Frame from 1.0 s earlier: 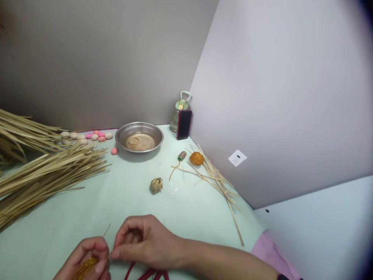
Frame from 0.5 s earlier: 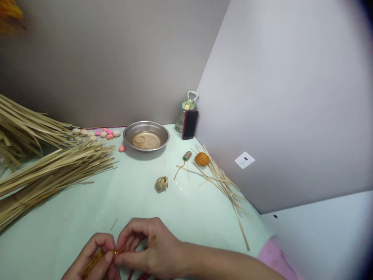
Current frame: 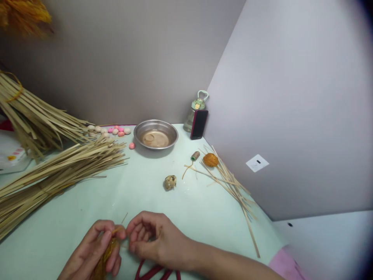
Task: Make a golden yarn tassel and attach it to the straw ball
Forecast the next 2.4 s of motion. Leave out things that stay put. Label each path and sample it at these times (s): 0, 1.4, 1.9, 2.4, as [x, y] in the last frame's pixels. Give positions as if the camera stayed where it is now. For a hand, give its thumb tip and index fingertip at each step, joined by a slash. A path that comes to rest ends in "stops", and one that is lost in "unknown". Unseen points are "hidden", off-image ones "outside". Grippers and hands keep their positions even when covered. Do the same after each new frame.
right hand: [119, 263]/[126, 241] [123, 255]/[135, 258] [147, 206]/[145, 207] [127, 238]/[136, 243]

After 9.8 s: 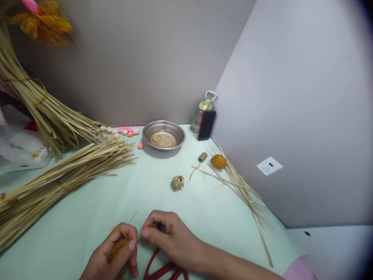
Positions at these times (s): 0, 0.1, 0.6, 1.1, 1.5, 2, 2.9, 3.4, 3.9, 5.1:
golden yarn tassel: [119, 247] [119, 248] [120, 248] [122, 250] [123, 251] [122, 250] [123, 255] [115, 247] [115, 244] outside
left hand: [134, 234]/[134, 246] [134, 233]/[134, 246] [136, 236]/[137, 244] [138, 238]/[136, 252] [139, 239]/[137, 251] [135, 234]/[138, 242] [128, 229]/[139, 229] [121, 228]/[124, 206] [131, 232]/[136, 217] unknown
right hand: [137, 236]/[145, 240] [136, 238]/[144, 239] [144, 245]/[142, 242] [145, 253]/[144, 245] [143, 254]/[144, 246] [146, 249]/[145, 243] [142, 239]/[146, 238] outside/[122, 256] [157, 226]/[156, 235] [168, 209]/[172, 222]

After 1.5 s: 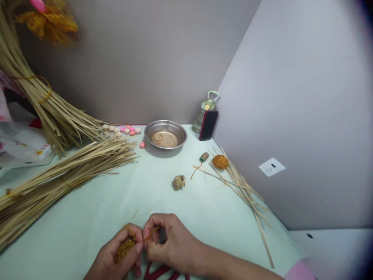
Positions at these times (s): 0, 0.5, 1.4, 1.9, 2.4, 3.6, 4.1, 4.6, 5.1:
golden yarn tassel: [125, 248] [124, 248] [125, 252] [117, 244] [118, 241] outside outside [133, 273] [124, 246]
left hand: [140, 237]/[138, 249] [137, 232]/[140, 240] [130, 227]/[140, 227] [123, 226]/[126, 204] [133, 229]/[138, 215] unknown
right hand: [145, 251]/[145, 244] [147, 247]/[147, 241] [144, 237]/[148, 236] outside/[124, 253] [159, 224]/[158, 233] [171, 207]/[174, 220] [160, 215]/[166, 229] [153, 231]/[159, 243] [145, 253]/[145, 245]

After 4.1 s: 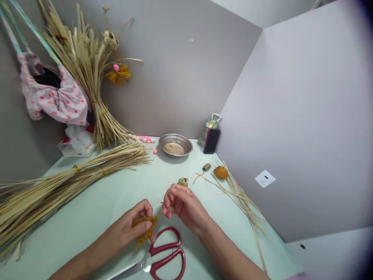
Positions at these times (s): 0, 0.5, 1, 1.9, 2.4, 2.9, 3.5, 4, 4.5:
golden yarn tassel: [146, 228] [149, 221] [142, 212] [141, 204] [129, 204] [158, 189] [143, 202] [141, 198] [129, 185]
left hand: [155, 220]/[151, 222] [159, 221]/[154, 217] [150, 205]/[150, 213] [156, 210]/[155, 228] [147, 202]/[148, 209] [140, 196]/[141, 198] [154, 209]/[157, 217] [150, 207]/[153, 213] [137, 194]/[139, 195]
right hand: [170, 189]/[173, 200] [164, 196]/[167, 208] [156, 216]/[156, 213] [155, 219]/[147, 197] [156, 215]/[147, 199] [165, 190]/[170, 201] [156, 211]/[154, 216] [158, 219]/[151, 217] [151, 259]/[144, 250]

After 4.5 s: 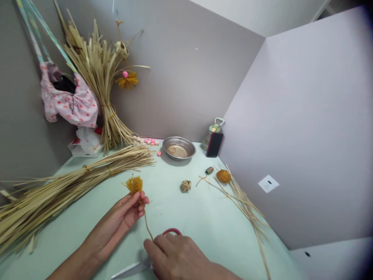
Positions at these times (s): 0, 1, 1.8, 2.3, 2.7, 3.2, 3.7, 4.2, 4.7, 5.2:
golden yarn tassel: [135, 186] [163, 206] [155, 214] [146, 195] [136, 184] [153, 203] [155, 207] [155, 208] [158, 211] [158, 212]
red-handled scissors: [147, 263] [147, 263] [147, 263] [150, 263] [179, 220] [171, 226] [176, 234] [179, 237] stops
left hand: [143, 194]/[144, 195] [154, 210]/[149, 224] [158, 220]/[159, 220] [147, 198]/[146, 212] [139, 188]/[139, 200] [154, 209]/[153, 225] [155, 211]/[155, 227] [156, 214]/[153, 232] [157, 214]/[156, 232] [160, 216]/[155, 238]
right hand: [155, 259]/[148, 249] [162, 208]/[164, 204] [158, 213]/[159, 211] [164, 260]/[159, 255] [176, 247]/[170, 206] [162, 258]/[157, 222] [164, 250]/[158, 226] [167, 247]/[163, 243] [164, 252]/[161, 239] [166, 252]/[164, 246]

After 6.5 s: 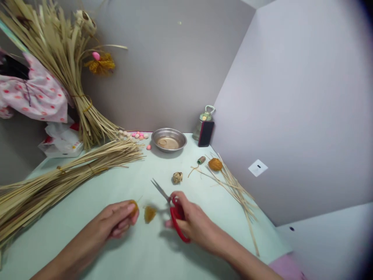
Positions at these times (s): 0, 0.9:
golden yarn tassel: [133, 207] [127, 201]
red-handled scissors: [174, 209] [182, 196]
left hand: [138, 203]/[132, 226] [131, 198]/[128, 217]
right hand: [169, 222]/[170, 209] [146, 197]/[143, 200]

